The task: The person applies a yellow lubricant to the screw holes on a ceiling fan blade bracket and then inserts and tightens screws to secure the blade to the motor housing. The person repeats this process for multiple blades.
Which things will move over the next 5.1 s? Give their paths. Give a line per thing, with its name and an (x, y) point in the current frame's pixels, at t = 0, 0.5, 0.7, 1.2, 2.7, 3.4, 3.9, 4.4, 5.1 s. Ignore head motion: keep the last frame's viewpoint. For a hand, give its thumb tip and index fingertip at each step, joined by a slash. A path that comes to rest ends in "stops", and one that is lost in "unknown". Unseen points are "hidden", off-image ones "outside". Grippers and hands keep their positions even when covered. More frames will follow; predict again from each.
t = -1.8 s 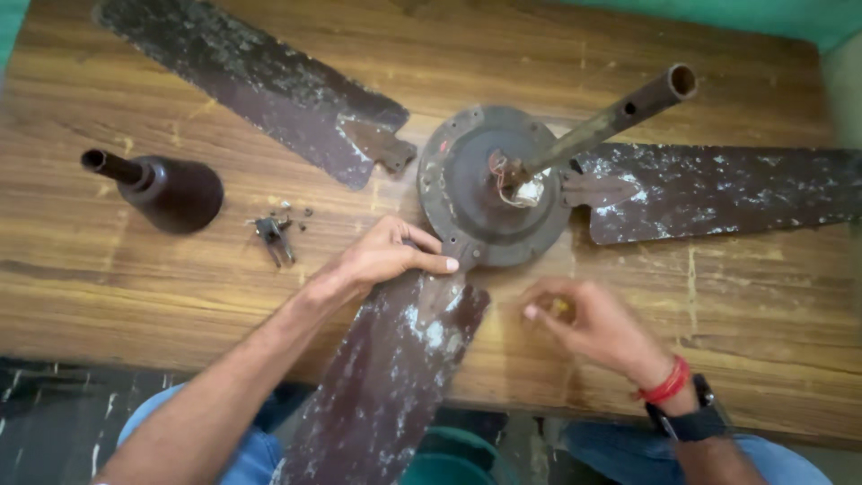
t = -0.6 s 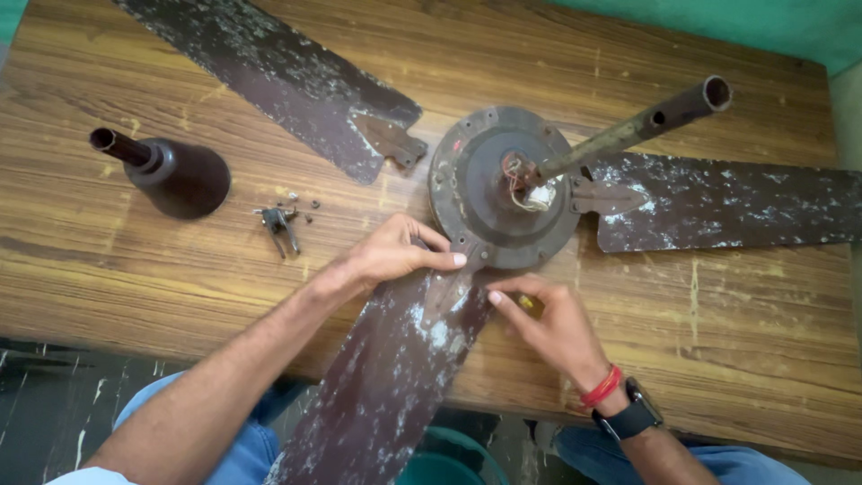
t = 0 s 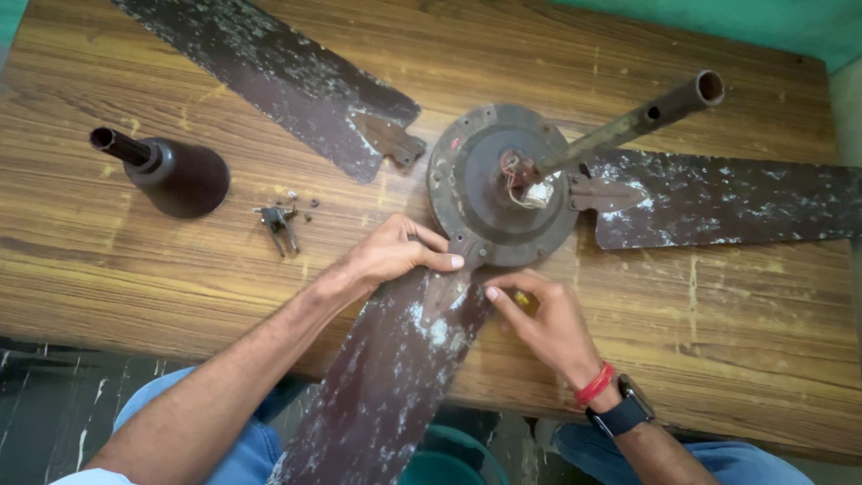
yellow screwdriver: (521, 298) (528, 293) (540, 282) (503, 260) (496, 244) (482, 254) (475, 256) (480, 251) hidden
right hand: (490, 297)/(488, 286) (492, 297)/(506, 278) (499, 282)/(510, 266) (469, 257)/(462, 238) (463, 247)/(456, 226) (454, 250)/(444, 233) (451, 252)/(442, 237) (450, 248)/(449, 233) (450, 249)/(440, 232)

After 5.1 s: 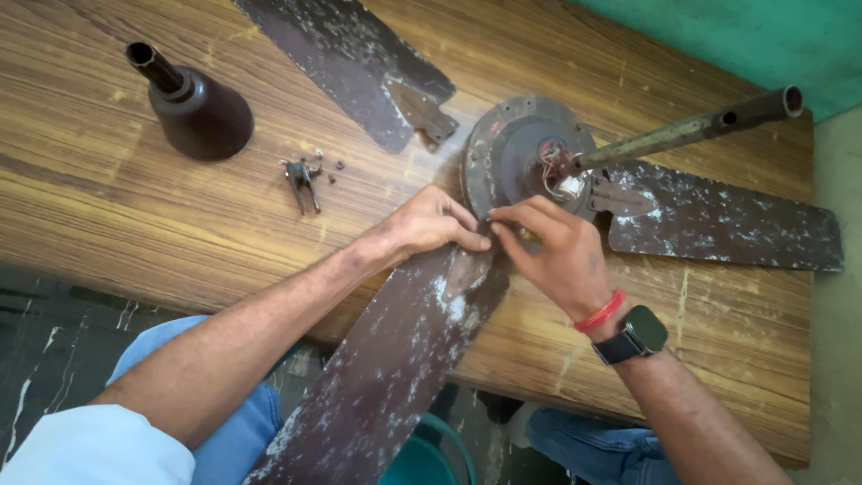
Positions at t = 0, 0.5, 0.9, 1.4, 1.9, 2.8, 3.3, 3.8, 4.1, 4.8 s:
yellow screwdriver: hidden hidden hidden (546, 208) (533, 213) (530, 205) (529, 207) (526, 210) (523, 210) (518, 213)
right hand: (499, 230)/(494, 211) (498, 230)/(494, 213) (493, 232)/(496, 213) (560, 224)/(519, 179) (549, 199)/(549, 180) (544, 208)/(542, 177) (534, 214)/(533, 174) (529, 219)/(554, 185) (533, 219)/(550, 192) (533, 218)/(545, 211)

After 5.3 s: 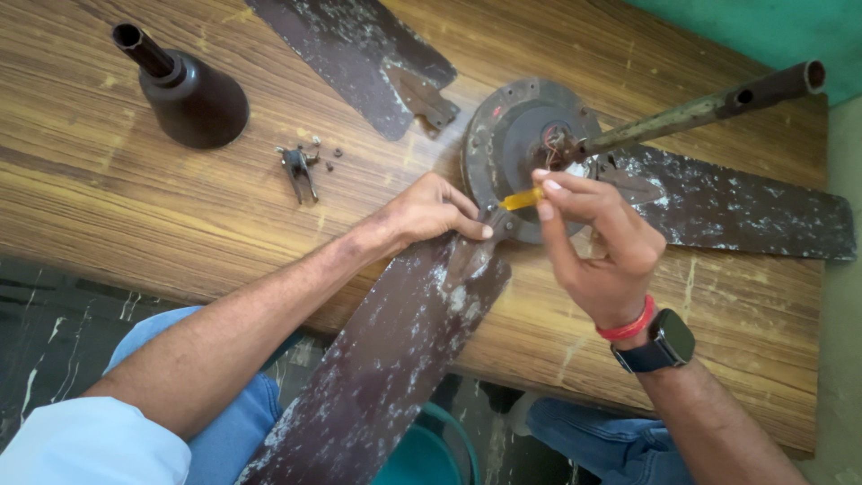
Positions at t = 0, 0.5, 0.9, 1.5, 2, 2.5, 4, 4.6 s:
yellow screwdriver: (521, 199) (524, 197) (522, 200) (522, 200) (523, 201) (524, 201) (531, 205) (536, 211)
right hand: (545, 200)/(548, 192) (546, 198)/(552, 186) (540, 200)/(553, 194) (540, 201)/(554, 199) (541, 202)/(554, 200) (545, 203)/(555, 202) (546, 207)/(564, 201) (550, 206)/(566, 192)

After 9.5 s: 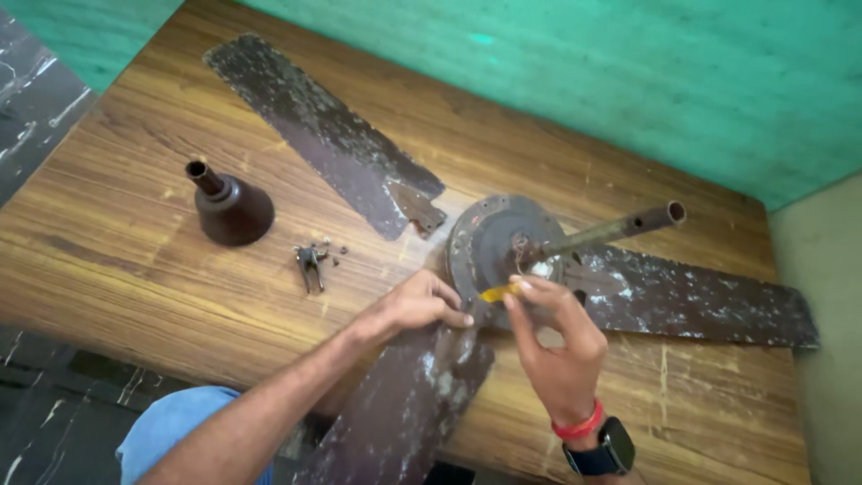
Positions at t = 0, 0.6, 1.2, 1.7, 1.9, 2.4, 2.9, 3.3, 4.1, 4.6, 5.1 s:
right hand: (510, 299)/(522, 280) (512, 293)/(525, 283) (501, 306)/(513, 296) (518, 303)/(536, 292) (529, 301)/(547, 290) (517, 303)/(533, 292) (515, 315)/(527, 297) (507, 312)/(518, 294) (519, 295)/(533, 277) (518, 293)/(531, 275) (510, 300)/(522, 281)

